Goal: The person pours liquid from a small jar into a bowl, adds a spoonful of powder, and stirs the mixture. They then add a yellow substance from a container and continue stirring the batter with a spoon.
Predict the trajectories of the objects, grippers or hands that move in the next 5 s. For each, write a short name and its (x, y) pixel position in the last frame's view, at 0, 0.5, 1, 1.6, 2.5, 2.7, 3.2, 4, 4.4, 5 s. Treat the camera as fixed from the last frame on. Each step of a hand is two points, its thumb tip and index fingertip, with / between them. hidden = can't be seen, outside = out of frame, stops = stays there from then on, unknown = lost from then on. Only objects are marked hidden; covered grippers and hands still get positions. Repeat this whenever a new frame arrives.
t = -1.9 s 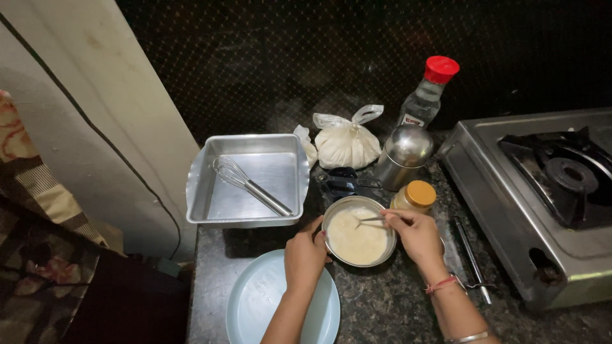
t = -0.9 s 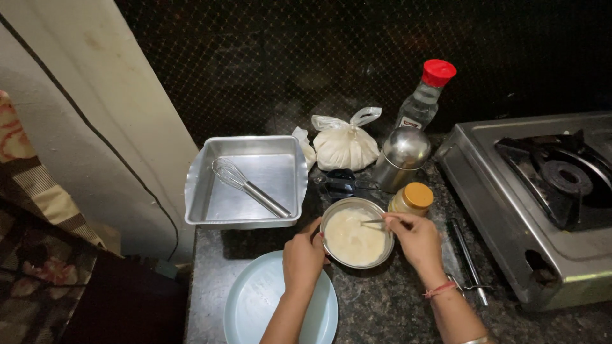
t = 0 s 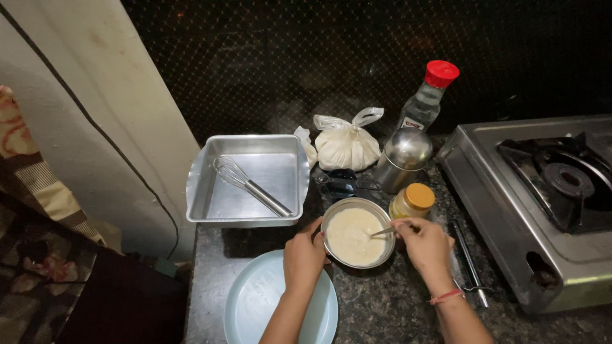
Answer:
small metal spoon: (384, 232) (386, 236) (370, 231) (370, 220) (385, 220) (370, 225) (393, 232) (388, 238) (378, 235) (386, 223)
right hand: (397, 223)/(395, 223) (401, 229)/(398, 227) (389, 227)/(387, 221) (386, 218)/(383, 213) (396, 215)/(400, 210) (383, 223)/(382, 219) (407, 226)/(408, 222) (403, 227)/(400, 227) (392, 228)/(390, 225) (401, 219)/(398, 216)

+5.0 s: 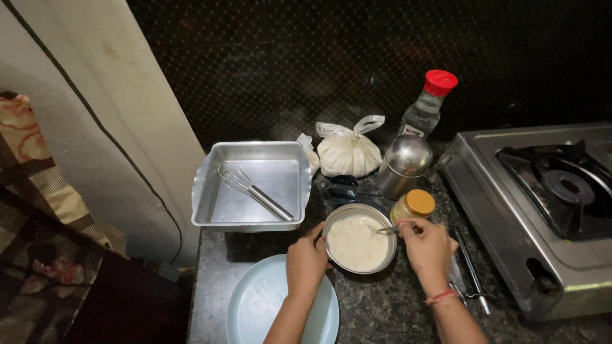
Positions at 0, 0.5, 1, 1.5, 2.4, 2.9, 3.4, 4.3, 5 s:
small metal spoon: (388, 229) (377, 240) (392, 250) (374, 229) (379, 242) (370, 248) (381, 244) (375, 240) (377, 224)
right hand: (403, 225)/(400, 222) (391, 235)/(389, 233) (406, 242)/(402, 243) (390, 232)/(388, 228) (393, 243)/(389, 236) (391, 244)/(384, 241) (397, 242)/(390, 239) (388, 238)/(382, 235) (393, 224)/(387, 220)

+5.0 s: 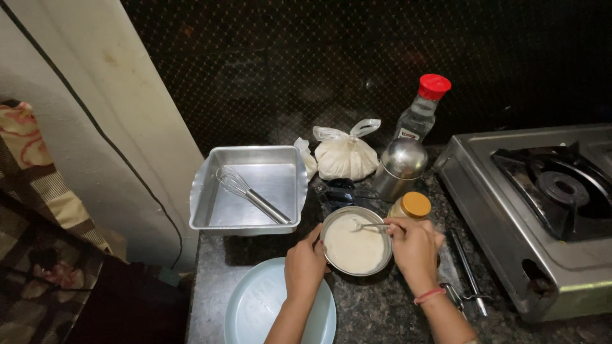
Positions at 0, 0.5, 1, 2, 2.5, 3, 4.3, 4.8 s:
small metal spoon: (376, 226) (389, 229) (376, 247) (386, 229) (364, 246) (389, 226) (369, 248) (387, 256)
left hand: (321, 241)/(322, 226) (320, 241)/(321, 226) (321, 239)/(322, 225) (320, 241)/(323, 226) (321, 240)/(321, 226) (321, 243)/(322, 226) (322, 242)/(320, 224) (351, 263)/(323, 227)
right hand: (392, 226)/(386, 221) (404, 232)/(395, 225) (389, 243)/(383, 240) (401, 232)/(395, 224) (383, 235)/(377, 236) (405, 224)/(398, 219) (377, 250)/(381, 244) (397, 260)/(393, 253)

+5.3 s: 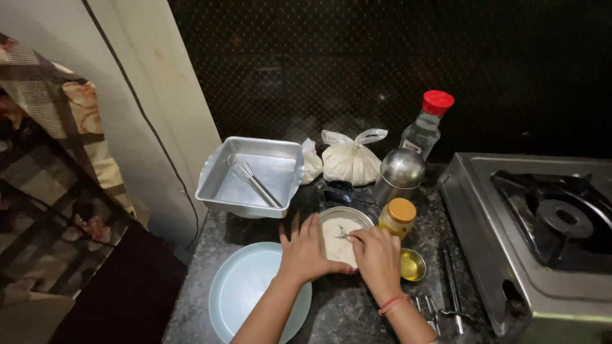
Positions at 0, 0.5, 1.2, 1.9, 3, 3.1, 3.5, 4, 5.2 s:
small metal spoon: (348, 236) (350, 241) (354, 244) (361, 243) (355, 250) (352, 251) (351, 247) (354, 253) (359, 254)
right hand: (352, 240)/(353, 236) (352, 244)/(353, 243) (355, 247)/(358, 244) (362, 243)/(366, 240) (358, 255)/(358, 253) (357, 252)/(355, 250) (357, 249)/(355, 247) (356, 253)/(353, 252) (358, 254)/(358, 252)

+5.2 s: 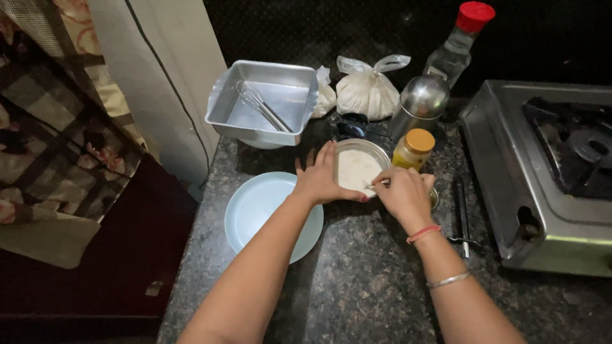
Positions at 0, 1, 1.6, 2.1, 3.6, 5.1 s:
small metal spoon: (375, 184) (365, 166) (360, 166) (367, 179) (366, 174) (372, 164)
right hand: (374, 184)/(374, 184) (371, 171)/(369, 168) (368, 170)/(363, 167) (378, 179)/(371, 176) (376, 170)/(370, 171) (385, 163)/(381, 161)

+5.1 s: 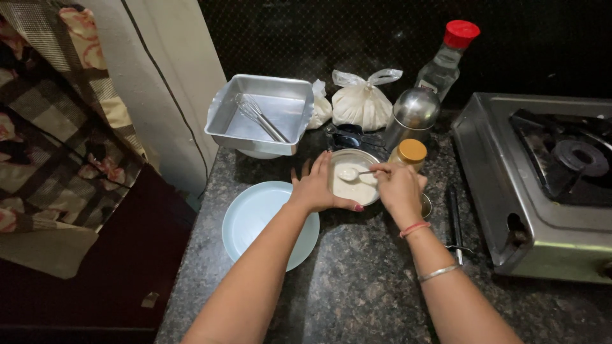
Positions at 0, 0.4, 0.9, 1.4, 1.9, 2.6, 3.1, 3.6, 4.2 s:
small metal spoon: (366, 173) (370, 182) (364, 178) (375, 169) (363, 180) (372, 181) (373, 180) (375, 189) (373, 191)
right hand: (378, 172)/(374, 170) (379, 180)/(372, 180) (372, 178)/(366, 176) (379, 174)/(376, 170) (371, 180)/(369, 178) (390, 190)/(381, 178) (391, 191)/(382, 182) (389, 184)/(387, 181) (379, 185)/(375, 185)

